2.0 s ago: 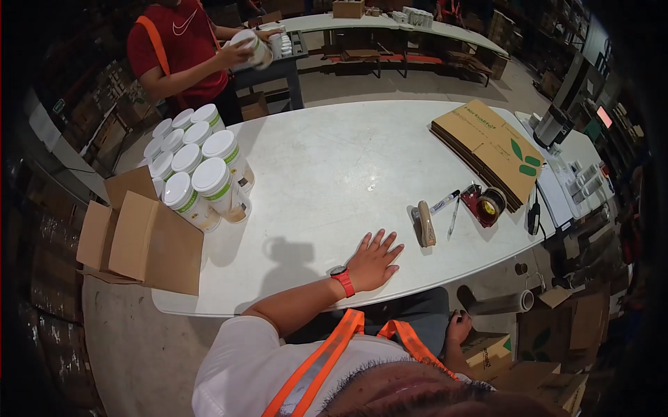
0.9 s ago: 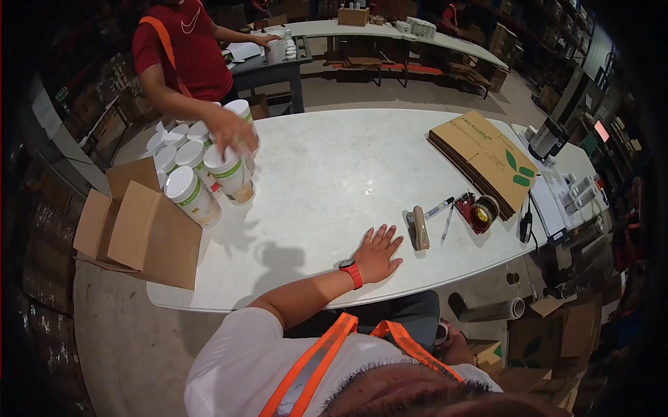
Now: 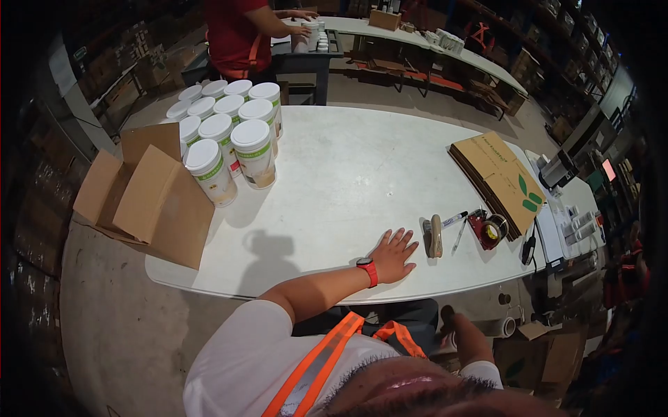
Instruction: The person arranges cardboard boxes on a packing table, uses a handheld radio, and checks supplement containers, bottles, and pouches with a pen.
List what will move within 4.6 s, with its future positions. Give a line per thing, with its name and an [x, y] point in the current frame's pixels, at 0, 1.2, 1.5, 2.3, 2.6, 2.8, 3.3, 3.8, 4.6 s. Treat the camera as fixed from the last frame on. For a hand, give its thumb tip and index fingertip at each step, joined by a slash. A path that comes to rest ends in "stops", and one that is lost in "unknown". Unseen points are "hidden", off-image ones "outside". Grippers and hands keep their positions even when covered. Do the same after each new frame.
black handheld radio: [528, 248] [528, 248] [528, 248] [528, 248] [528, 248] [528, 248] [528, 248] [530, 244] [459, 226]
roll of clear stretch film: [447, 341] [446, 343] [456, 352] [444, 353] [439, 351] [439, 345] [446, 320] stops
left hand: [413, 264]/[415, 242] [414, 265]/[416, 242] [413, 265]/[415, 242] [414, 265]/[416, 242] [414, 265]/[417, 242] [415, 264]/[419, 241] [412, 265]/[421, 243] [414, 265]/[421, 242] [456, 237]/[447, 205]
right hand: [444, 344]/[449, 346] [449, 340]/[455, 338] [455, 349]/[460, 347] [439, 350]/[445, 345] [437, 338]/[444, 335] [441, 324]/[448, 320] [457, 308]/[459, 310] [528, 245]/[535, 253] [455, 254]/[478, 232]

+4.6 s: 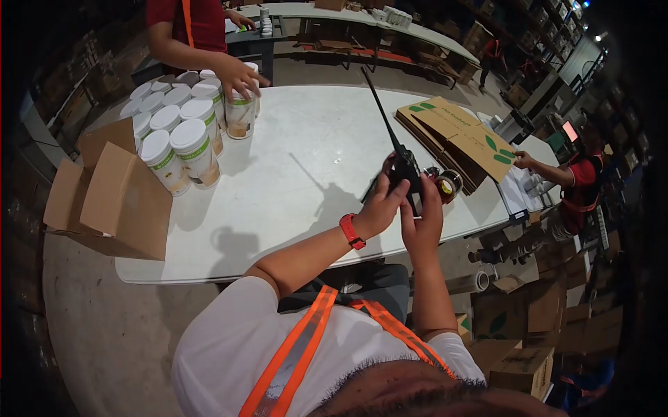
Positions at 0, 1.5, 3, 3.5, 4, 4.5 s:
black handheld radio: [405, 175] [230, 118] [275, 121] [272, 126] [283, 128] [276, 130]
left hand: [402, 185]/[391, 158] [213, 141]/[243, 88] [238, 120]/[283, 87] [222, 135]/[273, 90] [232, 149]/[289, 93] [226, 154]/[274, 93]
right hand: [404, 200]/[423, 175] [338, 231]/[340, 219] [346, 226]/[347, 225] [342, 226]/[343, 221] stops

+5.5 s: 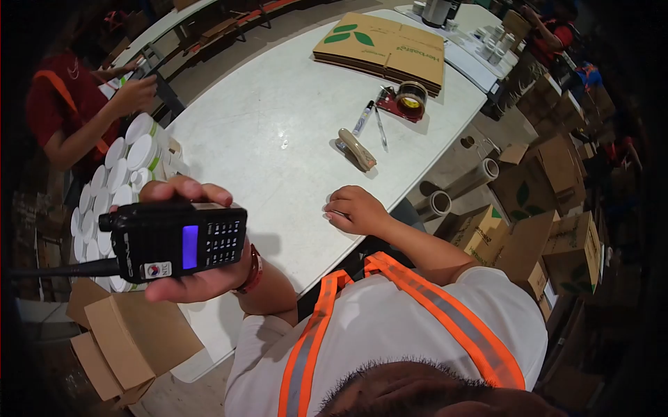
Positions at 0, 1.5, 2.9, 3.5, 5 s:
black handheld radio: [177, 241] [236, 215] [320, 326] [366, 189] [482, 74]
left hand: [149, 318]/[118, 209] [190, 294]/[156, 182] [312, 380]/[344, 334] [412, 213]/[381, 148] [399, 219]/[409, 203]
right hand: [331, 216]/[330, 211] [329, 218]/[326, 212] [339, 226]/[335, 220] [396, 239]/[388, 168] [431, 194]/[445, 187]

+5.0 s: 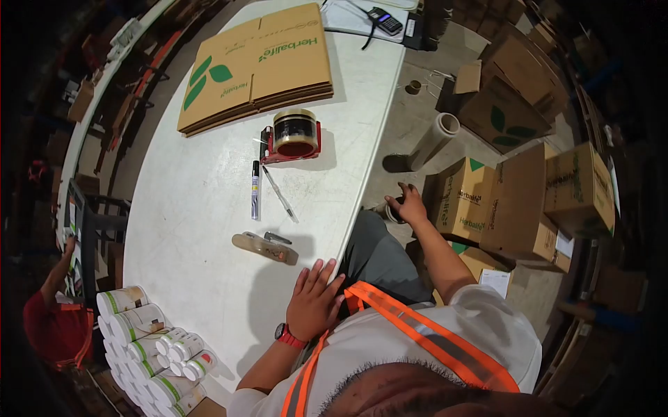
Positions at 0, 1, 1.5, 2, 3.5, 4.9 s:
roll of clear stretch film: [392, 212] [410, 231] [370, 275] [376, 272] [386, 221] [382, 199]
left hand: [340, 298]/[343, 277] [332, 299]/[339, 285] [330, 300]/[337, 286] [328, 303]/[335, 290] [328, 297]/[338, 281] [327, 298]/[337, 283]
right hand: [386, 202]/[400, 181] [416, 224]/[422, 189] [383, 246]/[394, 213] [384, 242]/[398, 203] [404, 210]/[414, 184] [391, 185]/[404, 152]

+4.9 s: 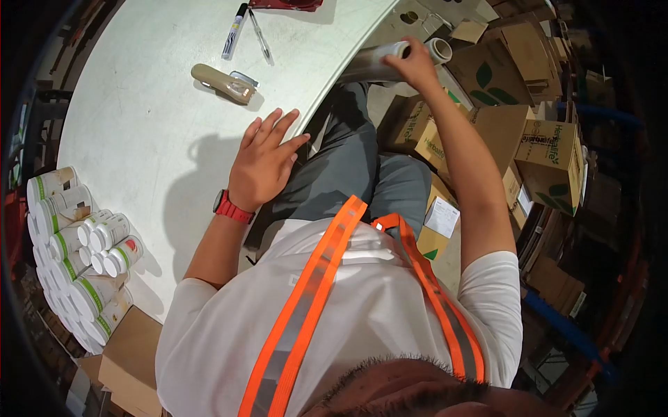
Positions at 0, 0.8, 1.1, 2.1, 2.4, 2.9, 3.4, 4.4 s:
roll of clear stretch film: [376, 63] [356, 88] [368, 79] [389, 117] [371, 102] [386, 56] [383, 56] hidden
left hand: [290, 154]/[306, 136] [289, 156]/[304, 139] [290, 156]/[305, 138] [289, 159]/[303, 139] [290, 157]/[305, 139] [293, 153]/[310, 133] [289, 160]/[303, 136] [222, 186]/[210, 160]
right hand: [382, 62]/[402, 41] [369, 90]/[384, 58] [381, 75]/[401, 51] [401, 118]/[416, 93] [385, 97]/[401, 74] [394, 50]/[405, 33] [388, 40]/[405, 22] [278, 31]/[274, 16]

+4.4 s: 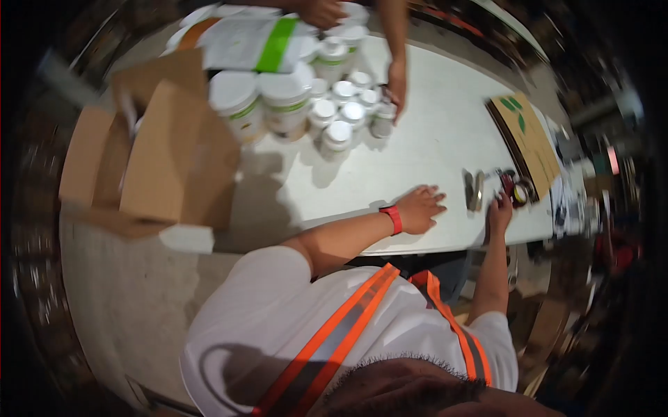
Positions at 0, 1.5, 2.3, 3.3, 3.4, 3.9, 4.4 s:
stack of flattened cardboard boxes: [525, 143] [537, 161] [527, 146] [556, 318] [553, 318] [521, 281] [518, 278]
left hand: [432, 223]/[442, 207] [433, 191]/[433, 184] [435, 197]/[436, 191] stops
right hand: [494, 199]/[499, 191] [548, 203]/[550, 205] [542, 177]/[535, 174] [538, 330]/[534, 335] [533, 323]/[527, 331] [500, 278]/[493, 283] [493, 277]/[486, 280]

